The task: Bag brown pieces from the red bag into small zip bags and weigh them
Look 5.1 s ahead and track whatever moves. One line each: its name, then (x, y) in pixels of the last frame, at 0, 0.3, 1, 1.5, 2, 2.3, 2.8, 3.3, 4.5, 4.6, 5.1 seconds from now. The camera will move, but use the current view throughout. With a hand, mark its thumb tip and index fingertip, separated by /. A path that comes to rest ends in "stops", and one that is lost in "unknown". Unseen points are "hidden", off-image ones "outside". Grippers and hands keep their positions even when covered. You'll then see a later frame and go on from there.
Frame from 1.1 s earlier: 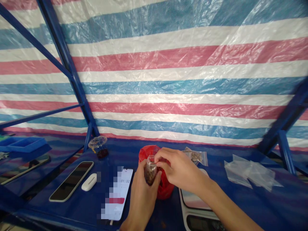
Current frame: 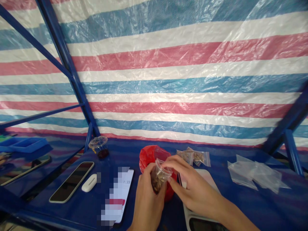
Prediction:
small clear zip bag of brown pieces: (159, 178) (177, 181) (205, 188) (205, 188) (205, 188) (199, 183) (175, 168) (157, 169) (201, 185) stops
left hand: (163, 179)/(157, 165) (179, 191)/(170, 168) (181, 191)/(182, 184) (180, 194)/(184, 192) (180, 194)/(185, 193) (163, 177)/(164, 176) (148, 174)/(151, 170) (144, 180)/(148, 177) (142, 183)/(146, 186) (145, 180)/(148, 182) (187, 224)/outside
right hand: (172, 175)/(159, 165) (186, 178)/(178, 166) (209, 166)/(205, 160) (217, 163)/(211, 162) (210, 168)/(206, 166) (195, 182)/(196, 171) (176, 172)/(170, 160) (164, 169)/(151, 161) (215, 168)/(211, 161) (218, 167)/(213, 162) (213, 169)/(208, 166)

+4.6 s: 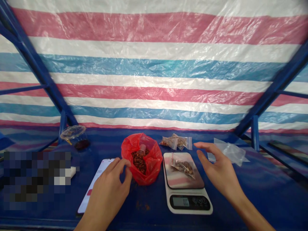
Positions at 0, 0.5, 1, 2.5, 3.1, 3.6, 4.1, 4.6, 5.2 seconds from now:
small clear zip bag of brown pieces: (182, 167) (182, 167) (183, 162) (141, 176) (138, 169) (132, 164) (145, 169) (183, 192) (185, 182)
small clear plastic scoop cup: (142, 149) (142, 149) (142, 149) (142, 155) (140, 155) (141, 148) (140, 153) (140, 157) (140, 157)
left hand: (127, 168)/(131, 170) (167, 205)/(170, 215) (164, 192)/(174, 198) (146, 171)/(146, 171) (141, 167)/(140, 159) (136, 162)/(133, 156) (148, 169)/(143, 152) (177, 179)/(174, 165) (178, 162)/(178, 160)
right hand: (198, 150)/(195, 146) (194, 152)/(189, 150) (180, 165)/(178, 154) (145, 154)/(142, 149) (145, 159)/(137, 153) (141, 151)/(139, 147) (155, 163)/(155, 167) (186, 167)/(184, 149) (187, 156)/(186, 148)

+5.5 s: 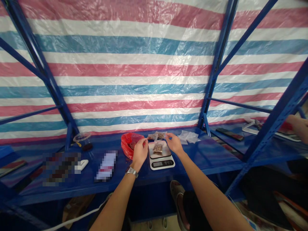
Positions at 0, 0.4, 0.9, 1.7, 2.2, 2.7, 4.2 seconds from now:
small clear zip bag of brown pieces: (158, 149) (158, 149) (158, 149) (158, 149) (158, 149) (159, 149) (137, 145)
left hand: (147, 141)/(149, 139) (147, 145)/(151, 145) (153, 145)/(157, 145) (151, 146)/(155, 146) (151, 143)/(155, 143) (154, 143)/(157, 144) (139, 147)/(140, 146)
right hand: (166, 137)/(165, 135) (168, 135)/(165, 136) (164, 137)/(162, 137) (161, 142)/(161, 142) (164, 139)/(162, 138) (162, 141)/(161, 141) (143, 147)/(135, 142)

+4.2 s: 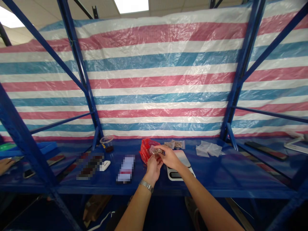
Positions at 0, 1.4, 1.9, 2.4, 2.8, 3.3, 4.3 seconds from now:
small clear zip bag of brown pieces: (156, 151) (157, 152) (157, 152) (156, 149) (161, 149) (175, 157) (177, 157)
left hand: (156, 154)/(158, 153) (158, 156)/(158, 154) (158, 156)/(158, 155) (155, 152)/(157, 151) (158, 149)/(157, 145) (170, 152)/(170, 149) (172, 157)/(175, 155)
right hand: (161, 154)/(153, 149) (163, 156)/(153, 149) (163, 156)/(153, 148) (161, 155)/(154, 143) (164, 144)/(162, 143) (180, 150)/(176, 147) (182, 150)/(179, 151)

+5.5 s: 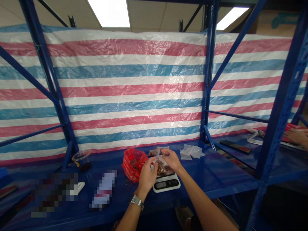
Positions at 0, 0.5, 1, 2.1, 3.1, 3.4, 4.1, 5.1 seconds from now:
small clear zip bag of brown pieces: (161, 165) (131, 159) (129, 170) (127, 180) (131, 179) (131, 178) (132, 172) (133, 177)
small clear plastic scoop cup: (133, 162) hidden hidden (134, 170) (137, 171) (137, 171) (134, 163) (137, 168)
left hand: (156, 163)/(156, 159) (134, 160)/(134, 158) (129, 173)/(130, 175) (127, 184)/(128, 188) (134, 182)/(133, 188) unknown
right hand: (163, 156)/(160, 152) (141, 162)/(140, 160) (150, 167)/(142, 165) (133, 167)/(133, 168) (138, 170)/(136, 170) (138, 171)/(136, 170) (136, 166)/(134, 163) (137, 170)/(135, 170)

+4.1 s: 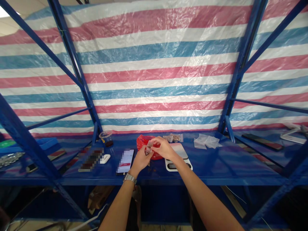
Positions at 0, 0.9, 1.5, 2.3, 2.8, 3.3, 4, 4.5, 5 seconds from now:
small clear zip bag of brown pieces: (148, 151) (148, 156) (148, 155) (147, 154) (146, 159) (146, 155) (146, 152) (146, 152) (144, 150)
left hand: (153, 151)/(151, 150) (152, 159)/(151, 159) (152, 156)/(151, 154) (149, 154)/(148, 154) (149, 159)/(148, 160) unknown

